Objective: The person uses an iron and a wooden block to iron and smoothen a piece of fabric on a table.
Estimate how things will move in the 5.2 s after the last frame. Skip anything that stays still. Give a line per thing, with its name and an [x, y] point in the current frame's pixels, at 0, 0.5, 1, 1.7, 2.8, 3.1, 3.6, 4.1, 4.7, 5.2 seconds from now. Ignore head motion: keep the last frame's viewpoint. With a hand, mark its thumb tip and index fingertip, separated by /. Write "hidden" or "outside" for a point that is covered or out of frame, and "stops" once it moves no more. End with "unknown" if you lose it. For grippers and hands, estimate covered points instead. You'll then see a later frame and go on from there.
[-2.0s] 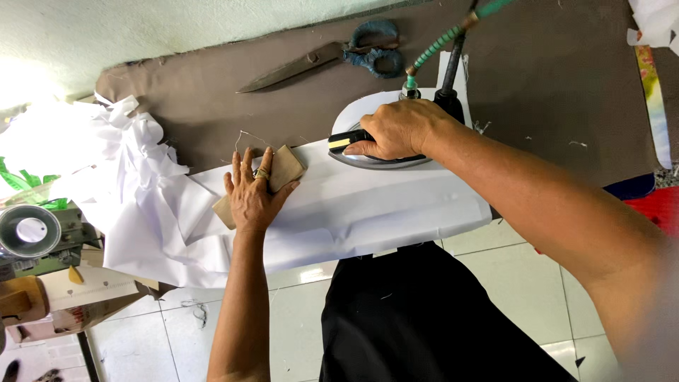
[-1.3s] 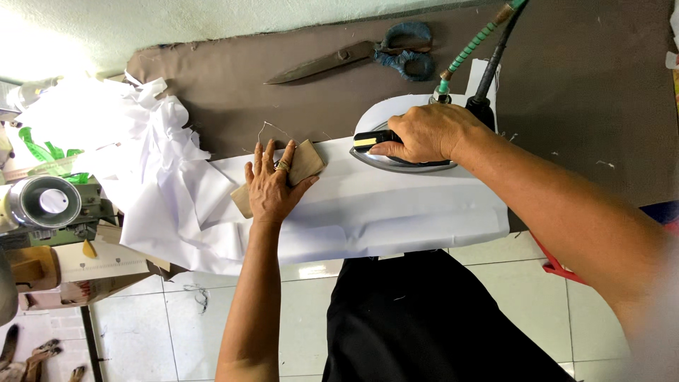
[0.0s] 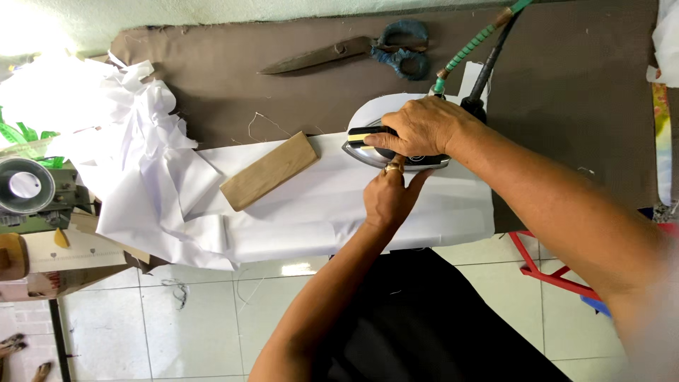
black and silver steam iron: [407, 144] [407, 145] [406, 144] [406, 143] [340, 156] [312, 162] [315, 164] [325, 170] [272, 167] [264, 194]
left hand: [431, 173]/[407, 151] [422, 165]/[402, 183] [415, 165]/[405, 176] [419, 169]/[400, 185] [277, 189]/[242, 176] [266, 181]/[241, 171] [274, 180]/[249, 166] [277, 187]/[248, 167] [252, 203]/[222, 189] [254, 223]/[225, 212]
right hand: [367, 138]/[400, 136] [366, 139]/[399, 136] [366, 138]/[398, 137] [367, 151]/[403, 136] [294, 156]/[334, 149] [261, 161]/[307, 155] [260, 161]/[308, 158] [271, 162]/[317, 161] [211, 166]/[260, 159] [212, 205]/[253, 189]

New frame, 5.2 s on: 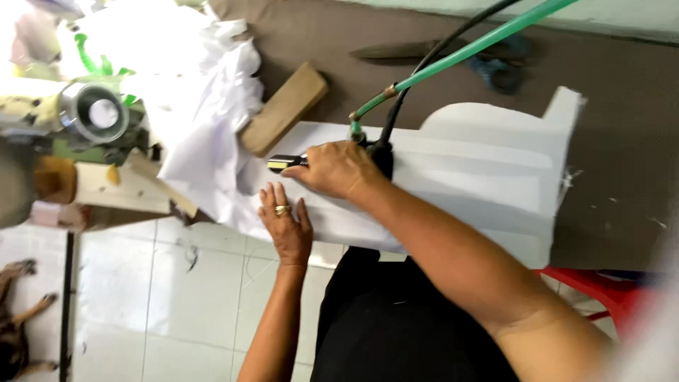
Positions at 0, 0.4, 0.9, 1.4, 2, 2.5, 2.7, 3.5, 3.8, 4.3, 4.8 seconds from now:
black and silver steam iron: [331, 172] [407, 163] [478, 158] [485, 169] [487, 142] [487, 150] [483, 147] [475, 151] [472, 142] [472, 143] [453, 147]
left hand: [304, 200]/[280, 182] [339, 179]/[309, 153] [387, 182]/[361, 149] [359, 162]/[333, 132] [329, 165]/[301, 140] stops
right hand: [283, 170]/[319, 165] [358, 141]/[389, 148] [443, 121]/[472, 140] [456, 160]/[481, 159] [474, 136]/[481, 134] [477, 146]/[482, 149] [475, 143]/[480, 143] [468, 146]/[475, 153] [466, 138]/[468, 140] [466, 135]/[468, 138] [444, 140]/[445, 142]

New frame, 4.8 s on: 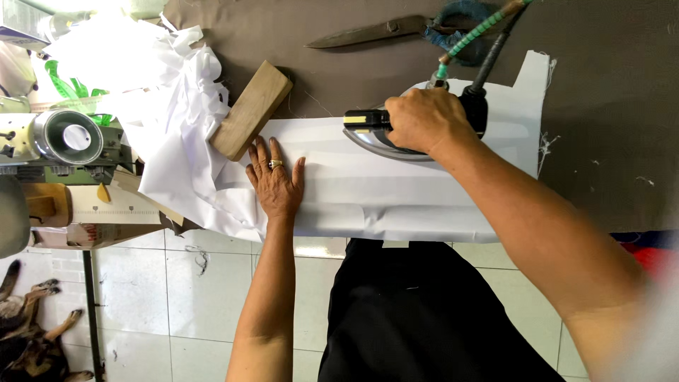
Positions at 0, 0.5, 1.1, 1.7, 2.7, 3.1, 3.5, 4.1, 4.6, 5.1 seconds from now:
black and silver steam iron: [412, 128] [408, 134] [481, 130] [518, 130] [502, 140] [459, 133] [446, 130] stops
right hand: [401, 123]/[403, 124] [396, 122]/[398, 132] [473, 115]/[483, 117] [516, 110]/[532, 115] [489, 130]/[504, 134] [444, 127]/[454, 128] [433, 119]/[440, 128] [438, 127]/[439, 131] stops

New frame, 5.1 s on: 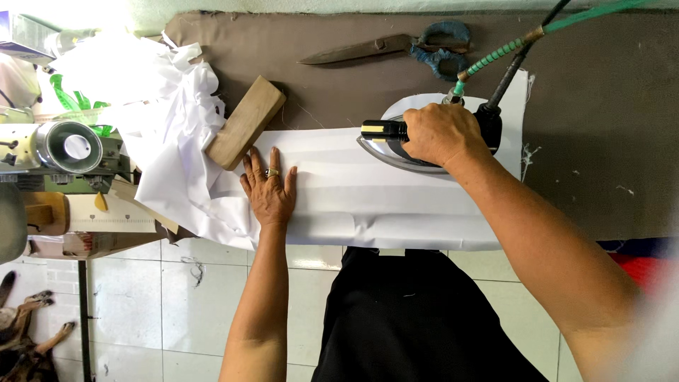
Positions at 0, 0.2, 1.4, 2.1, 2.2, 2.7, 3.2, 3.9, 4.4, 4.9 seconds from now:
black and silver steam iron: [424, 141] [425, 140] [296, 141] [287, 163] [286, 165] [292, 179] [359, 164] [441, 139] [463, 137] [528, 164]
wooden block: [244, 122] [244, 122] [244, 122] [244, 122] [244, 122] [244, 122] [244, 122] [247, 117] [339, 142] [424, 136]
left hand: [296, 169]/[275, 150] [295, 169]/[275, 149] [276, 191]/[244, 172] [275, 202]/[241, 178] [275, 204]/[241, 179] [264, 205]/[241, 185] [304, 172]/[278, 144] [266, 127]/[243, 89] [352, 163]/[368, 130] [449, 156]/[459, 118]
right hand: [420, 133]/[420, 137] [418, 133]/[419, 136] [284, 130]/[291, 139] [275, 161]/[284, 159] [274, 165]/[282, 161] [274, 177]/[282, 178] [341, 148]/[353, 150] [432, 118]/[447, 123] [459, 120]/[472, 127] [515, 137]/[530, 149]

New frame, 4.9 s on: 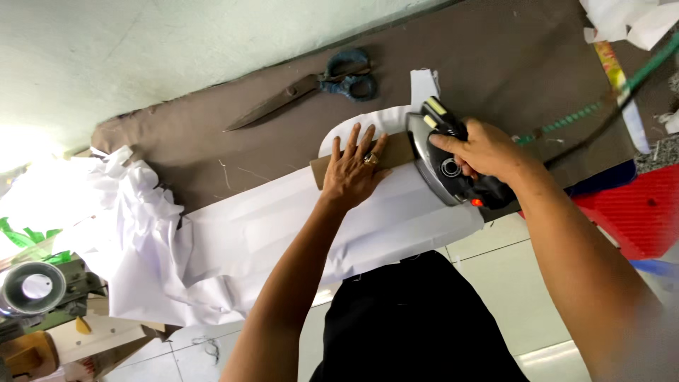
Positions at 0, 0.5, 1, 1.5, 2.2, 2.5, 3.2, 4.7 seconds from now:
black and silver steam iron: [456, 159] [526, 165] [345, 188] [379, 153] [464, 154] [490, 177] [372, 182] [410, 140]
wooden block: [363, 160] [420, 129] [252, 210] [261, 211] [376, 146] [412, 119] [235, 220] [290, 189]
left hand: [391, 171]/[386, 134] [449, 141]/[440, 100] [276, 199]/[244, 180] [285, 207]/[259, 181] [405, 155]/[395, 119] [440, 127]/[431, 91] [256, 208]/[225, 190] [298, 203]/[293, 172]
right hand: [434, 141]/[455, 144] [529, 122]/[530, 159] [309, 195]/[334, 188] [344, 141]/[371, 136] [449, 121]/[475, 137] [488, 140]/[509, 159] [328, 196]/[363, 178] [385, 160]/[404, 134]

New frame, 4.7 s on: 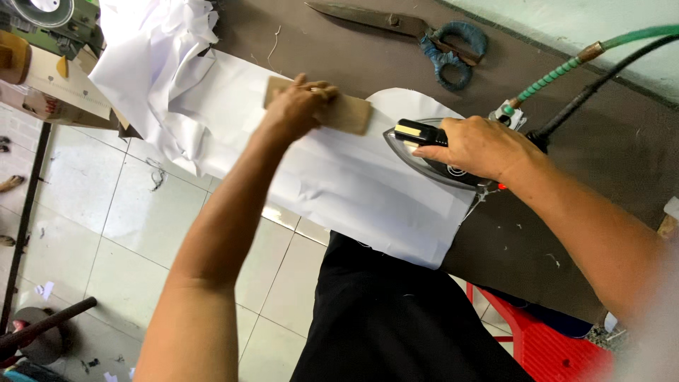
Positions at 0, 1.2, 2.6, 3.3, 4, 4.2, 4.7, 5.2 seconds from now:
black and silver steam iron: [451, 153] [628, 168] [611, 173] stops
wooden block: [318, 105] [451, 149] [301, 100] [257, 82] stops
left hand: [315, 123]/[333, 93] [433, 160]/[473, 139] [297, 122]/[320, 84] [361, 150]/[375, 138] [370, 142]/[349, 112] [424, 224]/[439, 195] [282, 155]/[257, 130] [254, 110]/[242, 64]
right hand: [416, 151]/[451, 144] [630, 194]/[644, 199] [528, 243]/[534, 242] [440, 198]/[446, 185] [440, 203]/[445, 193] [476, 203]/[477, 200] [445, 213]/[447, 212] [464, 194]/[465, 193]

